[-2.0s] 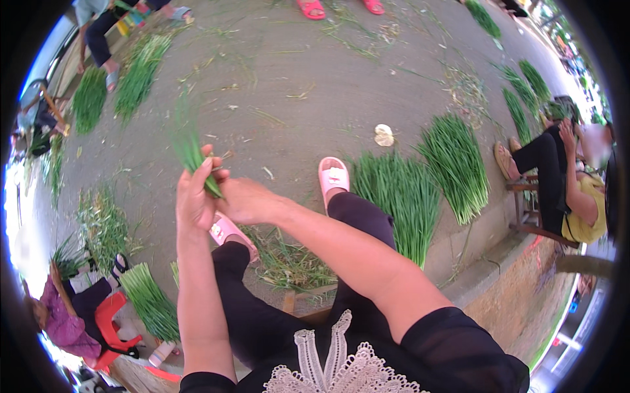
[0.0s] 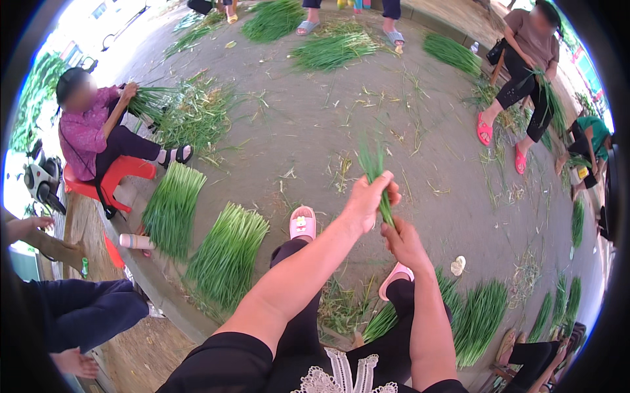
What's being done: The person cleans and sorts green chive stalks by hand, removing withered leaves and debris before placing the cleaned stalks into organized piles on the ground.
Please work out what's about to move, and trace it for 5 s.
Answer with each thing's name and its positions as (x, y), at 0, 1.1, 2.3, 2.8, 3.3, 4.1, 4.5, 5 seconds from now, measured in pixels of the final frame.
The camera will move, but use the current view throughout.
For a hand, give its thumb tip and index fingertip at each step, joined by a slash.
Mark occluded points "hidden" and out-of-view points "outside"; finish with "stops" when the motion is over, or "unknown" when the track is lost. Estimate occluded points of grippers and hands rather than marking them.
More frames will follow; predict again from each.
thin bunch of green chives: (379, 189) (234, 210) (274, 238) (301, 245) (297, 269) (294, 270) (288, 263) (273, 279)
left hand: (388, 176)/(392, 179) (241, 225)/(258, 228) (272, 252)/(274, 248) (301, 264)/(311, 266) (301, 281)/(314, 287) (296, 279)/(309, 286) (293, 269)/(307, 276) (277, 293)/(289, 297)
right hand: (384, 227)/(385, 229) (302, 245)/(307, 223) (393, 225)/(380, 225) (386, 246)/(391, 230) (355, 229)/(341, 234) (391, 209)/(385, 218) (392, 235)/(397, 223) (321, 259)/(317, 247)

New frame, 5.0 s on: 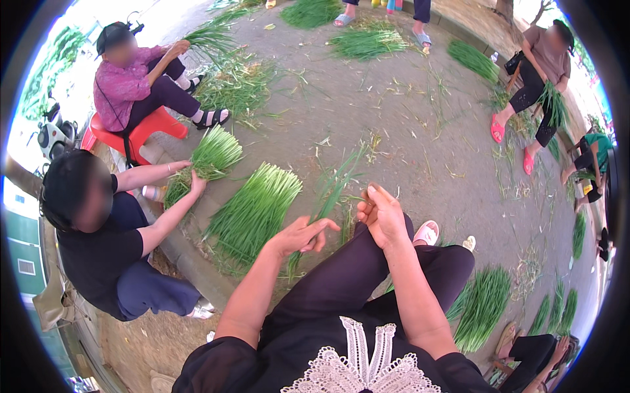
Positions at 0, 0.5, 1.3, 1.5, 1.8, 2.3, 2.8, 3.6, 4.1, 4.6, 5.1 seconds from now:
thin bunch of green chives: (323, 209) (323, 225) (295, 209) (296, 213) (314, 216) (325, 235) (303, 233) (325, 222) (323, 224) (333, 204) (227, 193)
left hand: (328, 221)/(335, 230) (321, 239)/(328, 244) (294, 223)/(308, 234) (298, 228)/(311, 237) (308, 237)/(316, 244) (322, 249)/(327, 254) (302, 240)/(310, 246) (323, 232)/(323, 235) (320, 235)/(313, 243) (327, 220)/(328, 227) (237, 195)/(251, 197)
right hand: (373, 186)/(366, 183) (377, 185)/(367, 189) (375, 177)/(367, 176) (372, 168)/(363, 166) (360, 162)/(348, 173) (370, 179)/(361, 186) (401, 171)/(401, 167) (370, 176)/(362, 189) (375, 180)/(374, 196) (411, 154)/(408, 174) (454, 193)/(455, 189)

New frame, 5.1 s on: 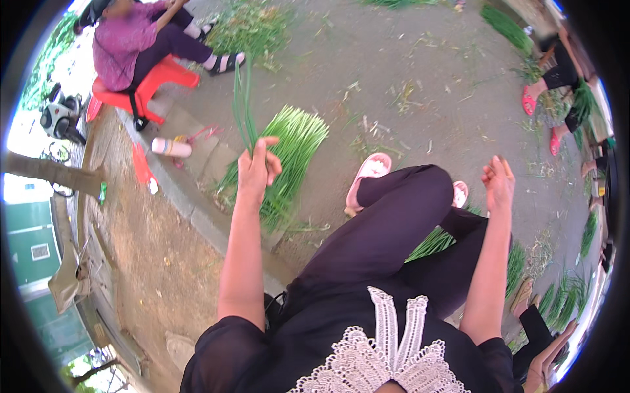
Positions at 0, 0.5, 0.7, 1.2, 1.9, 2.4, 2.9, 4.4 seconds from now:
thin bunch of green chives: (250, 138) (253, 164) (260, 153) (333, 150) (356, 170) (318, 137) (323, 122) (418, 110)
left hand: (262, 139)/(278, 142) (239, 144)/(258, 138) (256, 139)/(276, 136) (336, 169)/(351, 179) (350, 188)/(355, 189) (321, 149)/(329, 152) (310, 103)/(343, 99) (254, 118)/(267, 104)
right hand: (497, 159)/(496, 155) (446, 149)/(445, 146) (379, 164)/(379, 154) (399, 127)/(394, 119) (420, 121)/(409, 129) (427, 126)/(434, 114) (359, 182)/(373, 132) (479, 135)/(479, 130)

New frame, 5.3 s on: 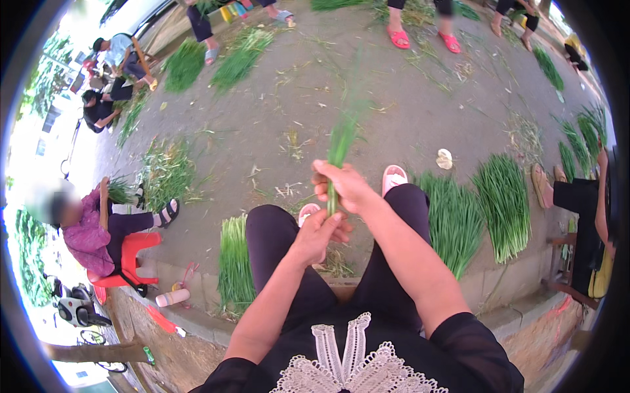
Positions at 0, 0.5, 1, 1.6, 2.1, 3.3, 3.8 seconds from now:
thin bunch of green chives: (338, 157) (271, 189) (247, 191) (321, 171) (230, 202) (233, 286) (236, 289)
left hand: (338, 215)/(345, 217) (277, 196)/(293, 192) (225, 160)/(234, 152) (300, 191)/(310, 187) (246, 202)/(258, 195) (228, 278)/(230, 275) (228, 283)/(230, 280)
right hand: (316, 163)/(314, 173) (284, 211)/(286, 212) (289, 226)/(290, 223) (311, 179)/(318, 189) (255, 220)/(263, 219) unknown

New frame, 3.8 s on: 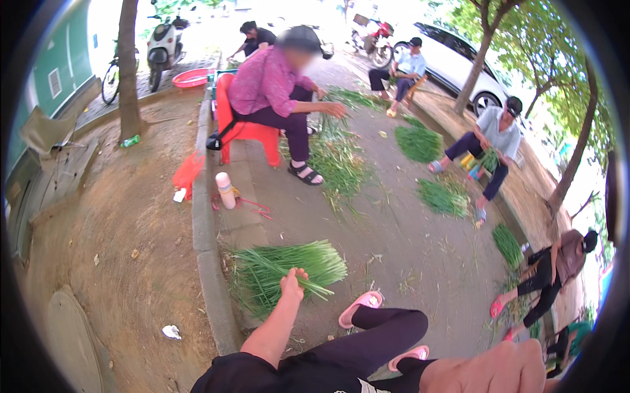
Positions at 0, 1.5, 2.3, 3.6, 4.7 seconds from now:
left hand: (292, 268)/(296, 269) (298, 265)/(303, 266) (304, 264)/(305, 270) (317, 272)/(319, 262) (316, 271)/(309, 264)

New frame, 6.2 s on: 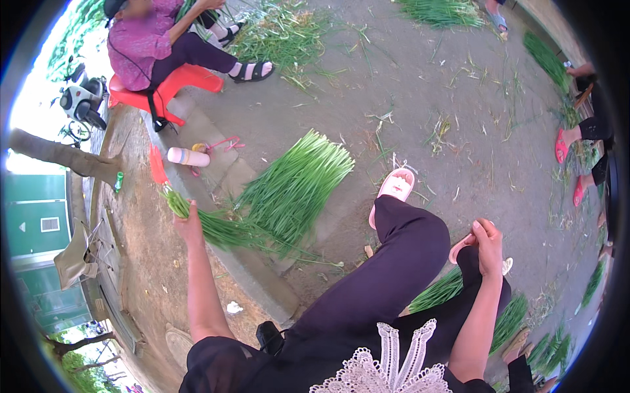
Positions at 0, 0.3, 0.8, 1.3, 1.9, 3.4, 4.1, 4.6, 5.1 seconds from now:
thick bunch of pale-stemmed chives: (209, 226) (187, 173) (498, 270) (470, 321) (478, 307) (389, 296) (388, 297) (383, 288) (389, 292)
left hand: (195, 202)/(190, 199) (184, 155)/(175, 148) (527, 262)/(531, 234) (447, 353)/(472, 305) (480, 360)/(485, 351) (394, 315)/(396, 305) (391, 313)/(393, 304) (390, 303)/(390, 299) (390, 309)/(389, 303)
right hand: (476, 223)/(471, 223) (483, 229)/(478, 227) (459, 292)/(519, 227) (434, 342)/(439, 329) (441, 334)/(444, 303) (443, 296)/(433, 298) (422, 303)/(423, 285) (421, 304)/(422, 288) (426, 319)/(437, 304)

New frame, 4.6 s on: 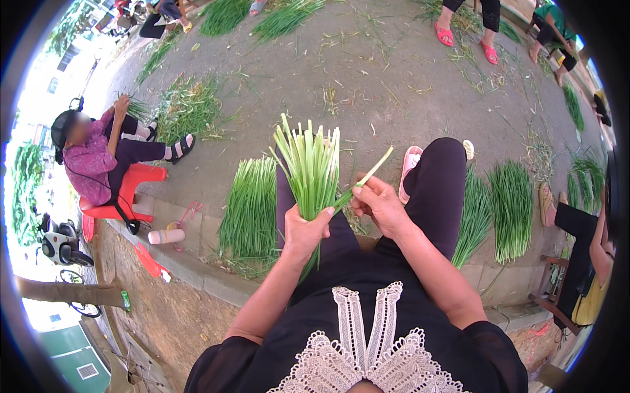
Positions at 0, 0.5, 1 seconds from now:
right hand: (355, 191)/(350, 183) (376, 203)/(373, 184) (374, 211)/(373, 199)

